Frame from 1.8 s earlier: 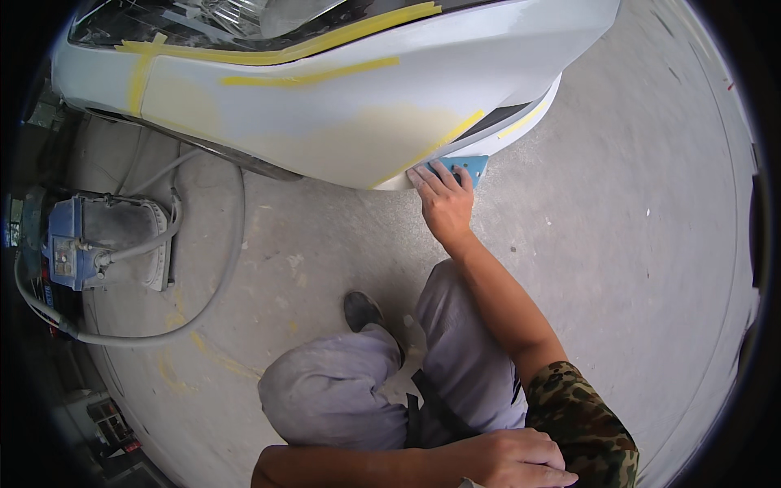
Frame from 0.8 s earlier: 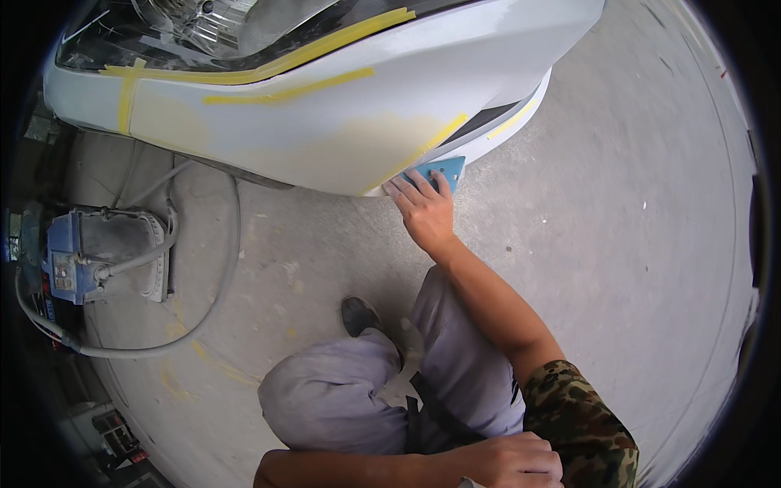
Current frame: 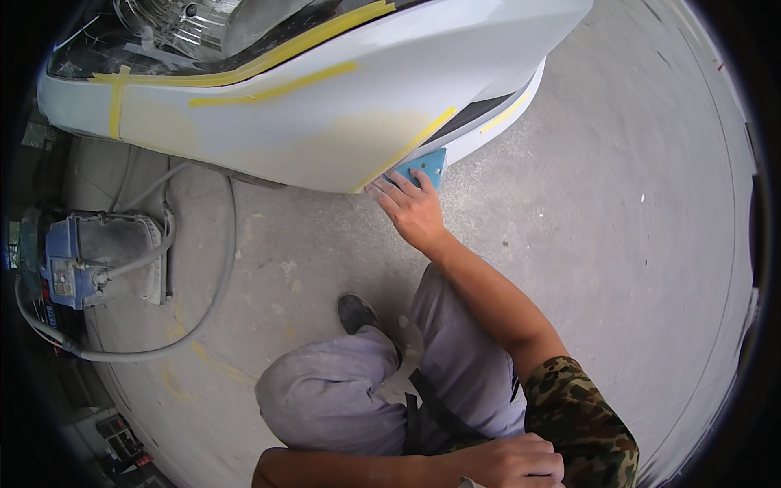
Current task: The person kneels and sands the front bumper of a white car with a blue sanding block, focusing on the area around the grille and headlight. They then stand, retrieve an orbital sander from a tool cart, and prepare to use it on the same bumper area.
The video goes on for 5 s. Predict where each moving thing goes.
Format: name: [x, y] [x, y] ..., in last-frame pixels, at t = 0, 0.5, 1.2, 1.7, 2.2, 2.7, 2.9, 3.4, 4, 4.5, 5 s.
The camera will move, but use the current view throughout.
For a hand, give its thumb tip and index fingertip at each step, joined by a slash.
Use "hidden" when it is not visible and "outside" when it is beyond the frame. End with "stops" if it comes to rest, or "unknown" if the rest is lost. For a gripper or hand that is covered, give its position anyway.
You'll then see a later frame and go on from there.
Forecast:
folded blue sandpaper disc: [420, 170] [418, 175] [435, 168] [427, 169] [420, 174] [418, 173] [430, 173] stops
left hand: outside outside outside outside outside outside outside outside outside outside [370, 473]/[359, 448]

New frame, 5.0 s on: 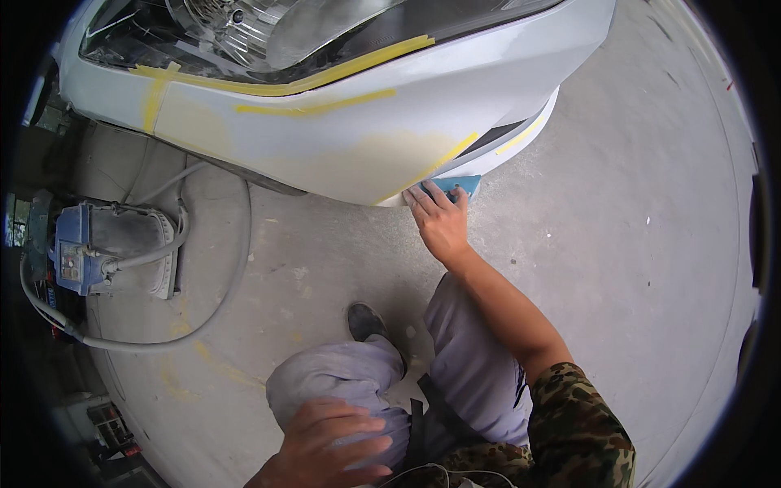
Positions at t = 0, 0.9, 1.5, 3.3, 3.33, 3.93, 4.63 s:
folded blue sandpaper disc: [453, 189] [428, 190] [426, 188] [460, 191] [447, 193] [460, 185] [446, 185]
left hand: [382, 470]/[375, 444] [371, 475]/[312, 469] [317, 444]/[276, 407] [356, 377]/[366, 355] [357, 377]/[367, 355] [369, 381]/[376, 356] [371, 382]/[377, 357]

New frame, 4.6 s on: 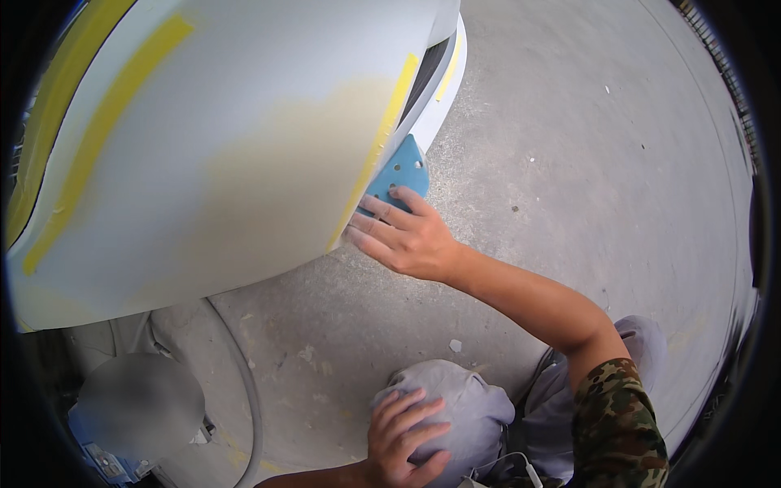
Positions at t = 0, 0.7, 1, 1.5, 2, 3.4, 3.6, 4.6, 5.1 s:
folded blue sandpaper disc: [398, 178] [394, 185] [411, 165] [416, 160] [406, 167] [402, 169] [405, 167] [406, 178] [408, 178]
left hand: [453, 456]/[441, 426] [450, 460]/[438, 430] [448, 464]/[435, 431] [442, 465]/[430, 433] [435, 462]/[426, 435] unknown
right hand: [370, 230]/[363, 223] [371, 237]/[366, 231] [374, 224]/[370, 214] [372, 227]/[376, 225] [371, 244]/[376, 238] [379, 231]/[381, 225] [376, 230]/[377, 224] [384, 225]/[387, 223] [386, 220]/[391, 218]

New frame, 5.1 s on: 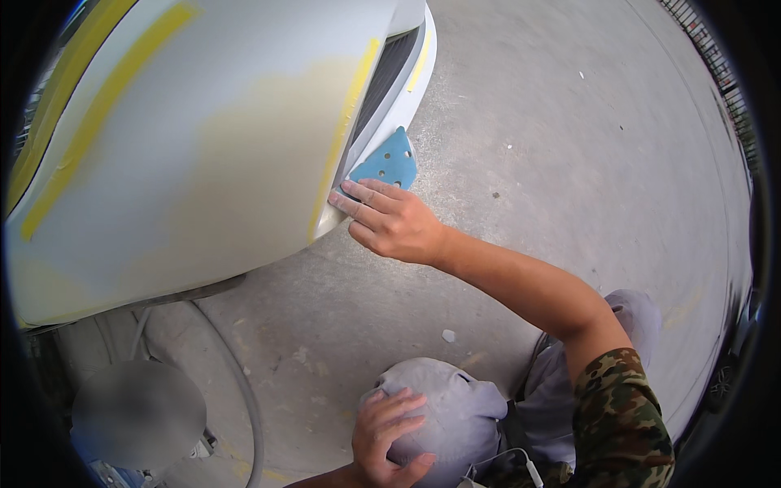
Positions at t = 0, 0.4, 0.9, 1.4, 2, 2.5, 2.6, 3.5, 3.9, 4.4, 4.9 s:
folded blue sandpaper disc: [386, 167] [413, 140] [413, 135] [408, 136] [388, 164] [455, 134] [466, 134] [423, 228] [433, 204] [393, 153] [377, 183]
left hand: [427, 448]/[417, 412] [404, 396]/[403, 354] [390, 392]/[392, 362] [394, 386]/[399, 360] [397, 380]/[400, 357] [413, 297]/[402, 264] [394, 251]/[382, 213] [374, 263]/[370, 217] [386, 254]/[386, 223] [401, 370]/[399, 349] [420, 367]/[417, 344]
right hand: [367, 210]/[372, 207] [373, 200]/[377, 197] [371, 200]/[379, 200] [368, 200]/[379, 203] [364, 210]/[370, 209] [431, 163]/[433, 166] [473, 153]/[468, 158] [433, 195]/[421, 191] [434, 182]/[427, 176] [372, 194]/[354, 184] [353, 218]/[335, 209]

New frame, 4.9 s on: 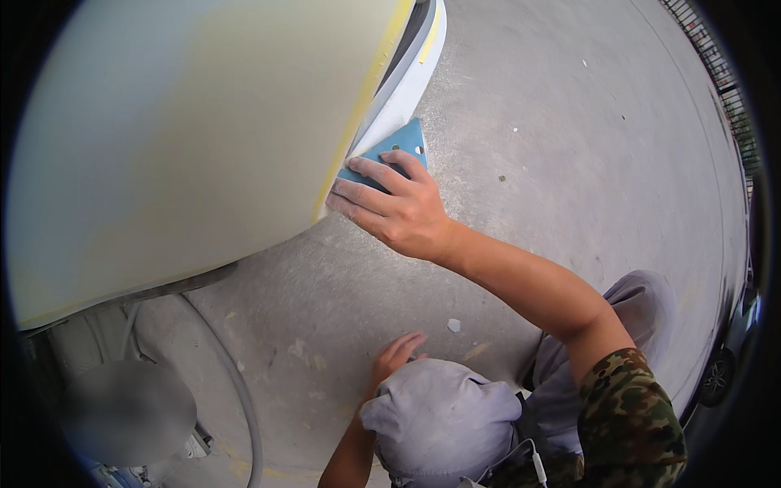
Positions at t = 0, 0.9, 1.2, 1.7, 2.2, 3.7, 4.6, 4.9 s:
folded blue sandpaper disc: [387, 160] [384, 164] [392, 153] [383, 163] [383, 164] [386, 162] [419, 129] [401, 145]
left hand: [426, 359]/[423, 335] [389, 333]/[391, 311] [476, 453]/[500, 422] outside [563, 482]/[578, 461] [551, 450]/[569, 431] [566, 439]/[576, 420] [569, 440]/[578, 421]
right hand: [360, 198]/[340, 188] [355, 203]/[338, 192] [360, 201]/[339, 184] [361, 206]/[337, 189] [359, 208]/[335, 194] [365, 197]/[342, 181] [375, 180]/[357, 161] [371, 189]/[346, 174]

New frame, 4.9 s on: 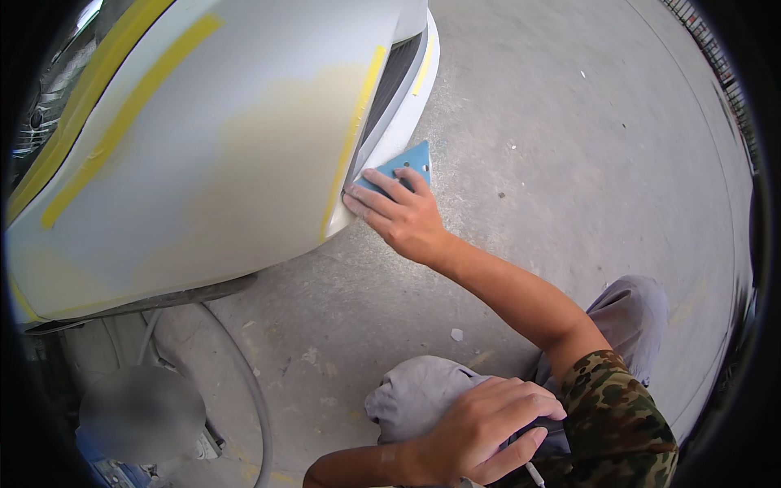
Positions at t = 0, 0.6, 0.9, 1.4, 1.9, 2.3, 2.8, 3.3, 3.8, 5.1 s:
folded blue sandpaper disc: [397, 171] [384, 186] [383, 183] [389, 178] [391, 173] [400, 164] [396, 169] [379, 178] [383, 177] [386, 166]
left hand: [541, 432]/[552, 414] [547, 431]/[556, 412] [548, 433]/[558, 413] [550, 442]/[561, 420] [554, 442]/[566, 418] [554, 444]/[567, 419] [555, 449]/[569, 420] [556, 448]/[569, 417] [549, 454]/[564, 423] [555, 454]/[568, 422]
right hand: [372, 209]/[350, 197] [369, 218]/[347, 204] [370, 208]/[348, 195] [375, 203]/[354, 190] [371, 207]/[351, 197] [369, 213]/[353, 198] [362, 220]/[347, 204] [355, 230]/[337, 216] [354, 226]/[336, 216] [359, 213]/[342, 199]

